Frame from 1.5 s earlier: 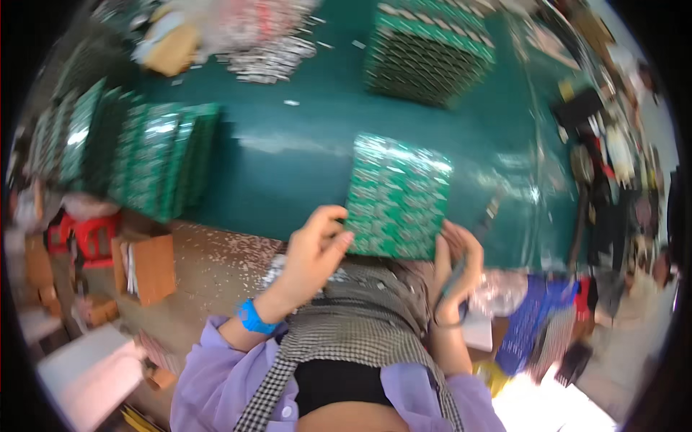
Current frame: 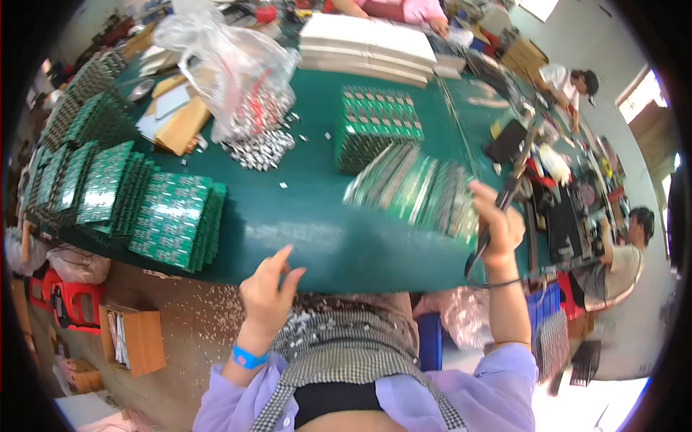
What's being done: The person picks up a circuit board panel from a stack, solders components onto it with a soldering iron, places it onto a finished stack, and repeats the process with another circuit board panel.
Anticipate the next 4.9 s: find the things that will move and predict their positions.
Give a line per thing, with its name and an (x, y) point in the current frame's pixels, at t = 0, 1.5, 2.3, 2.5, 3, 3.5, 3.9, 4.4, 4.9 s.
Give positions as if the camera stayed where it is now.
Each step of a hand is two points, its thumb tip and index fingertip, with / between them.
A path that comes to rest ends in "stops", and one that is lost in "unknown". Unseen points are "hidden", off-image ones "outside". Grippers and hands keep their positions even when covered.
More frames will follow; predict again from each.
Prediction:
green circuit board panel: (411, 192) (377, 282) (379, 291) (378, 290) (377, 288) (386, 288) stops
soldering iron: (505, 197) (423, 246) (438, 256) stops
left hand: (295, 271)/(286, 249) (325, 282)/(334, 274) (338, 271)/(358, 257) (337, 272)/(358, 259) (346, 275)/(358, 261) (347, 276)/(361, 263) (350, 275)/(360, 262) (355, 287)/(366, 271) (350, 296)/(365, 281)
right hand: (475, 208)/(475, 198) (403, 285)/(408, 257) (413, 281)/(415, 274) stops

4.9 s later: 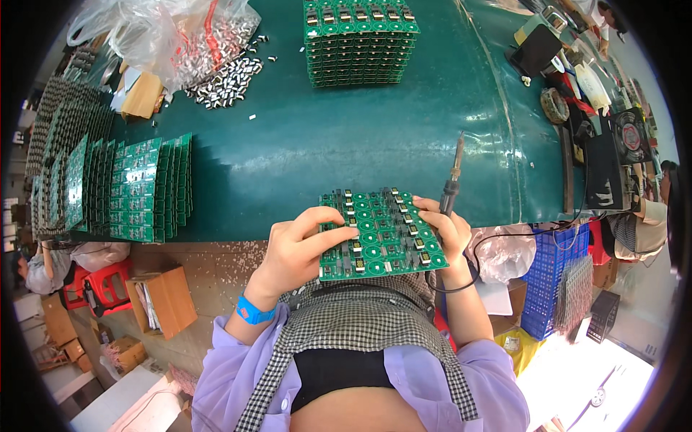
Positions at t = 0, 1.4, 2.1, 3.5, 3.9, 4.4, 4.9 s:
green circuit board panel: (377, 234) (376, 229) (367, 223) stops
soldering iron: (450, 190) (448, 191) (442, 194) (461, 230) (462, 217) (452, 212) (457, 205)
left hand: (335, 245)/(350, 227) (350, 279)/(355, 256) (311, 235)/(310, 226) stops
right hand: (419, 219)/(422, 212) (418, 218)/(421, 210) (414, 218)/(417, 207) (419, 259)/(431, 261) (424, 253)/(434, 244) (424, 245)/(428, 234) (423, 235)/(431, 222)

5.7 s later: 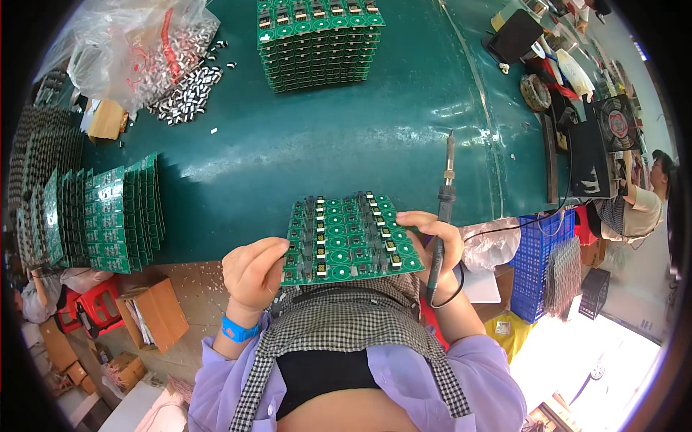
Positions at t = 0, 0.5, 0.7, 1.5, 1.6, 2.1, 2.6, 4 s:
green circuit board panel: (348, 238) (347, 234) (347, 236) (345, 246) stops
soldering iron: (446, 208) (437, 198) (436, 200) (418, 216) (420, 212) (417, 204) (415, 210) (425, 240)
left hand: (280, 250)/(286, 245) (281, 246)/(280, 246) (280, 248)/(279, 249) (288, 262)/(285, 261) (286, 261)/(284, 261) (287, 270)/(287, 269) stops
right hand: (400, 228)/(421, 224) (396, 219)/(413, 209) (402, 219)/(416, 209) (399, 238)/(401, 235) (398, 235)/(402, 230) (393, 229)/(398, 216) (392, 232)/(396, 220) (393, 266)/(405, 262)

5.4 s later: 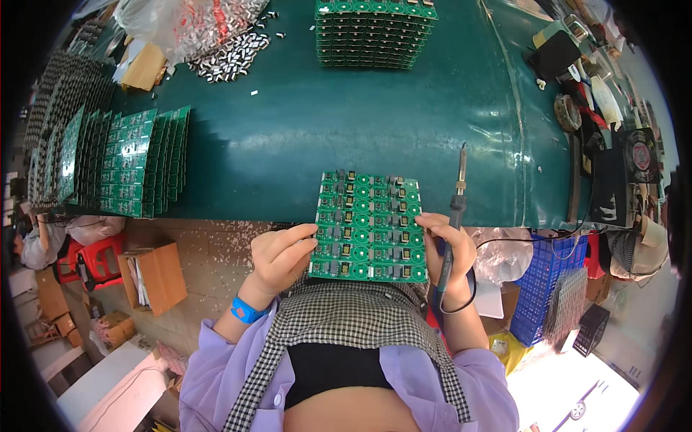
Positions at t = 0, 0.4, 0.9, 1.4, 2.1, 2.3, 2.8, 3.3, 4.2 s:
soldering iron: (456, 214) (459, 204) (372, 153) (391, 155) (457, 216) (458, 217) (465, 211) (377, 185) (450, 190)
left hand: (309, 247)/(312, 241) (314, 244)/(314, 237) (318, 253)/(320, 245) (320, 253)/(322, 245) (317, 247)/(318, 241) (317, 248)/(317, 241) (316, 255)/(321, 251) stops
right hand: (422, 229)/(433, 224) (429, 222)/(439, 216) (376, 184)/(365, 173) (385, 184)/(380, 171) (424, 232)/(432, 229) (424, 236)/(432, 231) (421, 226)/(431, 219) (361, 219)/(360, 207) (419, 211)/(427, 202)

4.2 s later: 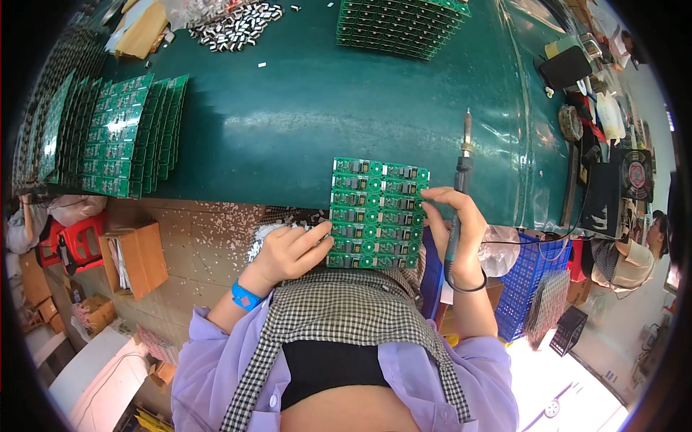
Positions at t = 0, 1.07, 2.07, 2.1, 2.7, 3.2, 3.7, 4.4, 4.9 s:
green circuit board panel: (377, 215) (374, 215) (376, 215) (376, 214) (375, 215) (373, 216) (388, 158) stops
soldering iron: (461, 186) (457, 224) (397, 228) (394, 230) (402, 231) (461, 228) (479, 147) (470, 148) (472, 179)
left hand: (317, 246)/(325, 239) (316, 247)/(323, 239) (316, 248)/(325, 239) (316, 249)/(325, 239) (316, 247)/(325, 237) (311, 241)/(318, 234) (335, 142)/(321, 143) (240, 106)/(244, 116) (395, 121)/(395, 115)
right hand: (427, 204)/(438, 197) (421, 235)/(432, 235) (377, 270)/(377, 259) (375, 274)/(376, 264) (385, 270)/(388, 261) (421, 239)/(441, 243) (438, 151)/(461, 145) (439, 164)/(448, 154) (468, 188)/(476, 169)

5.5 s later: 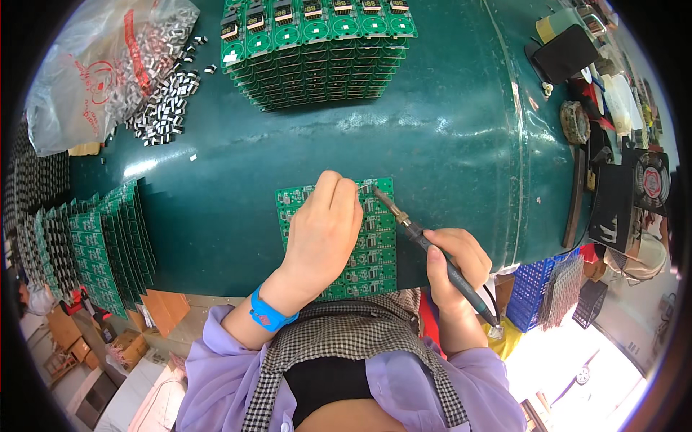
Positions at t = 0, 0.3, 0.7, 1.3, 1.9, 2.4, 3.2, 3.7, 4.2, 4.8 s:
soldering iron: (431, 247) (428, 247) (434, 261) (427, 266) (424, 281) (422, 285) (419, 298) (420, 303) (421, 307) (423, 319)
left hand: (350, 199)/(352, 193) (351, 200)/(352, 195) (351, 208)/(350, 205) (354, 215)/(357, 208) (356, 233)/(357, 226) (358, 234)/(361, 230) (362, 247)/(364, 243) (359, 259)/(361, 255) (355, 259)/(357, 255) (353, 266)/(356, 263)
right hand: (427, 245)/(431, 234) (422, 247)/(426, 233) (430, 258)/(432, 247) (423, 264)/(425, 252) (426, 280)/(426, 268) (421, 285)/(422, 275) (423, 299)/(423, 289) unknown

